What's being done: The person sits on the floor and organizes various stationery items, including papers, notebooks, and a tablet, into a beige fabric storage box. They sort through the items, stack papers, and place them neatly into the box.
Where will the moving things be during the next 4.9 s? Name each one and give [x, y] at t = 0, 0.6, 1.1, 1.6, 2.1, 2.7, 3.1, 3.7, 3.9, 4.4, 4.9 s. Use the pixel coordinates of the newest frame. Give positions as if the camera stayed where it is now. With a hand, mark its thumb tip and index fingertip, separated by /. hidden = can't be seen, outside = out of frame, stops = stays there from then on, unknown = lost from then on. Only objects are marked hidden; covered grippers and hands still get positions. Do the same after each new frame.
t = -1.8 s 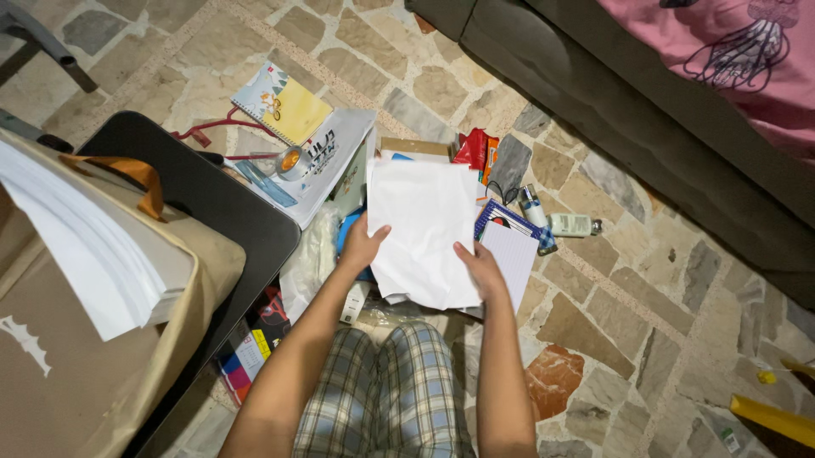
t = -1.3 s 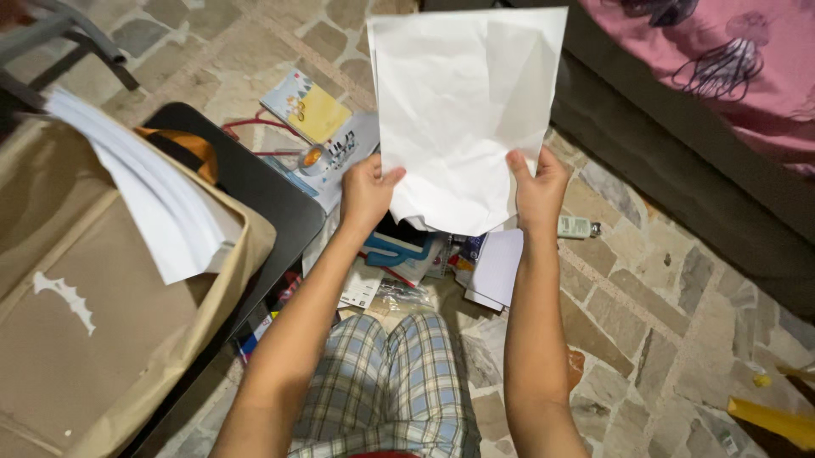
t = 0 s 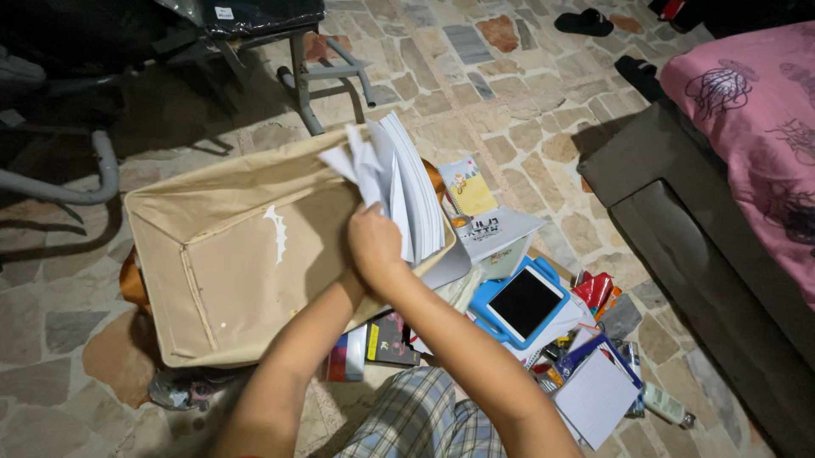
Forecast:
crumpled white paper sheets: [364, 178] [352, 172] [366, 179] [385, 181] [386, 167] [377, 160] [382, 156] [378, 162] [377, 168] [381, 170] [373, 163]
thick stack of white paper: [413, 191] [413, 191] [413, 191] [409, 174] [404, 174] [404, 178] [410, 192] [412, 191] [409, 186] [409, 186] [392, 176]
beige fabric storage box: [274, 254] [274, 254] [274, 254] [274, 254] [274, 254] [274, 254] [270, 260] [267, 266] [269, 269] [274, 265] [257, 273]
left hand: [379, 216]/[380, 203] [372, 205]/[388, 197] [382, 203]/[398, 197] [386, 189]/[380, 186] [395, 189]/[381, 184] [412, 194]/[403, 179] [400, 166]/[380, 155] [410, 198]/[396, 178] [408, 212]/[398, 205] [391, 220]/[392, 226] [392, 184]/[388, 179]
right hand: [365, 221]/[370, 213] [363, 206]/[366, 168] [389, 204]/[392, 203] [421, 205]/[412, 185] [398, 183]/[394, 172] [373, 157]/[373, 137] [379, 151]/[377, 135] [391, 147]/[379, 130] [388, 148]/[378, 131] [388, 153]/[377, 127] [387, 181]/[398, 136]

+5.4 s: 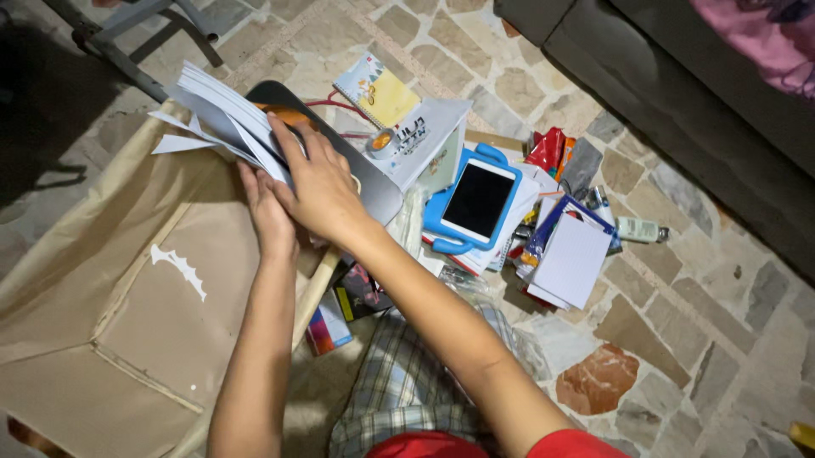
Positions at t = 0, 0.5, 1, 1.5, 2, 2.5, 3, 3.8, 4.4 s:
crumpled white paper sheets: [223, 142] [217, 133] [224, 127] [245, 138] [264, 185] [292, 142] [304, 154] stops
thick stack of white paper: [244, 127] [246, 120] [251, 129] [261, 129] [297, 168] [281, 137] [269, 166] stops
beige fabric storage box: [159, 299] [152, 298] [148, 294] [149, 287] [193, 291] stops
tablet in blue case: [478, 201] [478, 201] [478, 201] [478, 201] [478, 201] [485, 208] [475, 204] [471, 211] [483, 227]
left hand: [265, 171]/[246, 150] [244, 126]/[207, 111] [244, 129]/[233, 117] [255, 152]/[221, 138] [270, 190]/[210, 179] [335, 173]/[276, 150] [390, 213]/[342, 178] [450, 256]/[432, 238] [447, 259]/[446, 234]
right hand: [272, 184]/[277, 116] [286, 211]/[287, 136] [297, 215]/[276, 141] [290, 209]/[308, 132] [461, 215]/[487, 182] [480, 239]/[509, 225] [476, 237]/[505, 239] [479, 232]/[502, 236] [490, 239]/[491, 239]

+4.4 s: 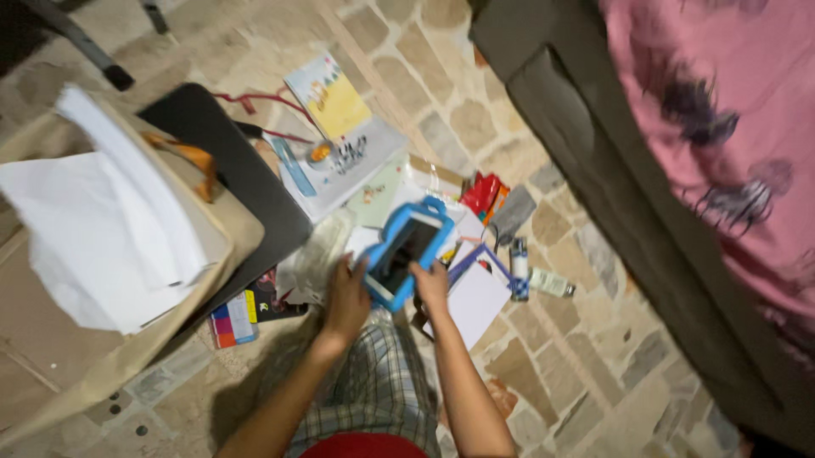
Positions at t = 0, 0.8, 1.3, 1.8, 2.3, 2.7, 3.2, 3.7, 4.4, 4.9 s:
crumpled white paper sheets: [89, 242] [129, 263] [143, 221] [140, 170] stops
thick stack of white paper: [143, 184] [143, 184] [56, 202] outside outside outside [48, 203] [74, 173] [131, 159] [150, 167]
beige fabric storage box: [96, 274] [96, 274] [96, 274] [122, 299] [90, 298] [100, 310] [103, 301] [106, 274] stops
tablet in blue case: [406, 253] [274, 219] [185, 253] [79, 263] [61, 258] [82, 267] [126, 225] [155, 223] [182, 203] [155, 207]
left hand: [357, 285]/[361, 259] [91, 268]/[114, 264] [184, 233]/[186, 206] [274, 258]/[265, 243] [252, 283]/[252, 265] [264, 281]/[218, 255] [220, 317]/[219, 291] [204, 290]/[173, 250] [231, 216]/[216, 193] [190, 234]/[181, 214]
right hand: [413, 264]/[417, 262] [276, 248]/[285, 243] [162, 294]/[167, 284] [41, 280]/[56, 244] [45, 280]/[36, 241] [63, 283]/[60, 258] [113, 230]/[118, 201] [124, 233]/[125, 190] [157, 201]/[161, 155] [150, 215]/[161, 146]

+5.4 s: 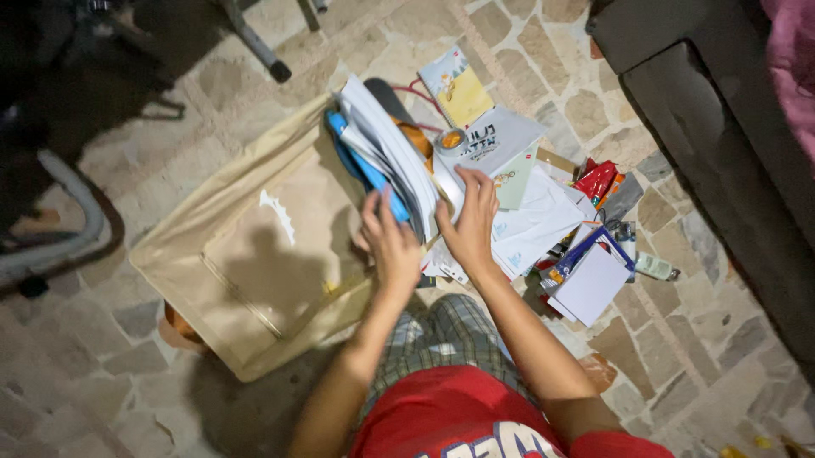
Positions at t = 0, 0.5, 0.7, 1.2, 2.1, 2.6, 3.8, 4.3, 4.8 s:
wrinkled lined paper stack with blue logo: [532, 226] [532, 226] [532, 226] [525, 239] [537, 247] [583, 255] [527, 253] [528, 252] [510, 277]
left hand: [404, 224]/[387, 187] [503, 269]/[517, 244] [504, 283]/[503, 268] [500, 271]/[498, 255] [521, 277]/[520, 256] [558, 268]/[553, 239] [501, 248]/[498, 248] [495, 247]/[493, 245] [484, 272]/[482, 268]
right hand: [440, 203]/[459, 166] [536, 216]/[543, 209] [561, 232]/[559, 228] [536, 225]/[536, 236] [553, 249]/[567, 257] [601, 276]/[618, 283] [559, 281]/[550, 270] [535, 292]/[529, 276] [517, 242]/[532, 223]

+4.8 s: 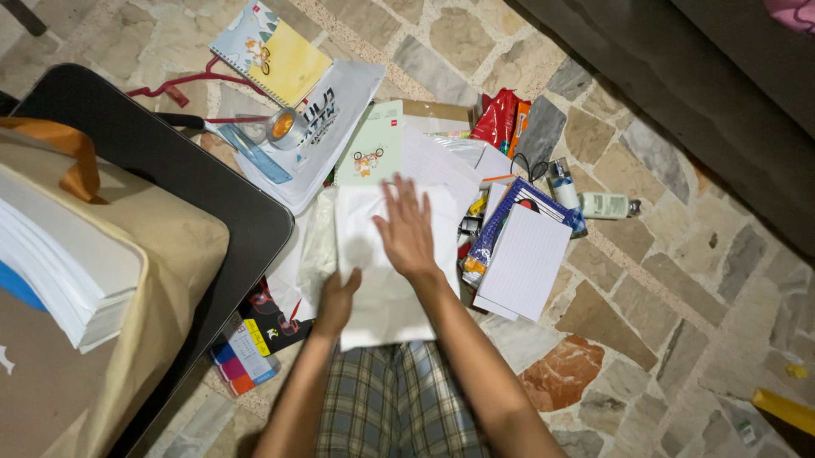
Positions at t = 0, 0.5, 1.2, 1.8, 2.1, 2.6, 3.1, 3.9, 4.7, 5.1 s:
wrinkled lined paper stack with blue logo: [395, 265] [371, 297] [410, 256] [398, 256] [409, 263] [481, 282] [482, 288] [484, 311] [571, 277] [452, 290]
small white notepad: hidden hidden hidden hidden hidden hidden hidden [447, 275] [398, 261] [382, 196]
left hand: [359, 271]/[362, 265] [327, 302]/[331, 295] [364, 254]/[358, 247] [342, 247]/[348, 250] [361, 256]/[371, 262] [493, 315]/[477, 275] [434, 250]/[426, 215] [441, 277]/[439, 263] [364, 220]/[361, 200] [378, 193]/[382, 177]
right hand: [377, 216]/[387, 182] [447, 255]/[443, 252] [442, 239]/[458, 263] [436, 232]/[457, 243] [450, 244]/[453, 243] [479, 279]/[439, 278] [478, 275]/[443, 264] [470, 284]/[442, 290] [537, 254]/[526, 244] [496, 246]/[498, 239]

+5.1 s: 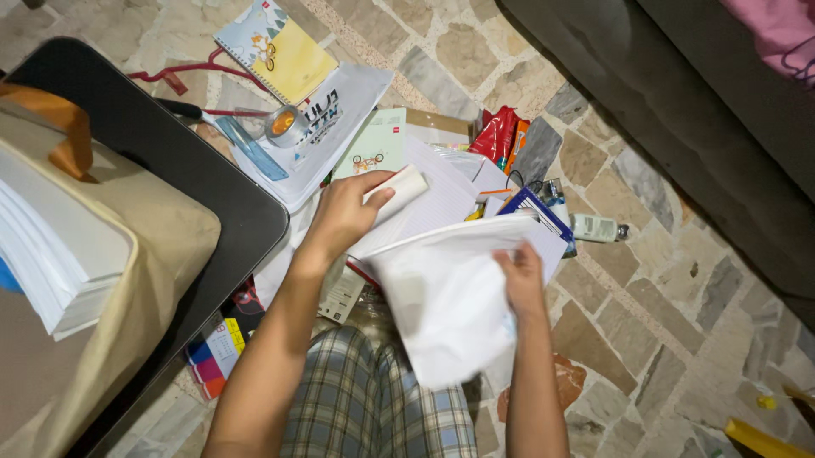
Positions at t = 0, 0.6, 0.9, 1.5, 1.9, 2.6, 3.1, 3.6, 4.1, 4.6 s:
wrinkled lined paper stack with blue logo: [452, 295] [425, 252] [448, 259] [426, 299] [436, 279] [525, 272] stops
small white notepad: [395, 195] [374, 256] [338, 235] hidden hidden hidden hidden hidden hidden hidden
lined pad with red binding: [430, 206] [430, 206] [430, 206] [430, 206] [430, 206] [430, 206] [430, 206] [397, 212] [384, 282] outside
left hand: [391, 192]/[395, 176] [378, 264]/[381, 232] [341, 283]/[345, 235] [367, 251]/[381, 255] [400, 265]/[383, 245] [477, 287]/[462, 265] [398, 293]/[385, 295] [385, 265]/[380, 257] [377, 319]/[380, 296] [402, 361]/[420, 326]
right hand: [499, 253]/[500, 246] [469, 268]/[460, 265] [499, 265]/[512, 242] [461, 275]/[459, 258] [471, 274]/[473, 256] [558, 280]/[590, 272] [453, 252]/[465, 229] [406, 261]/[417, 239] [505, 257]/[470, 244] [484, 393]/[469, 362]

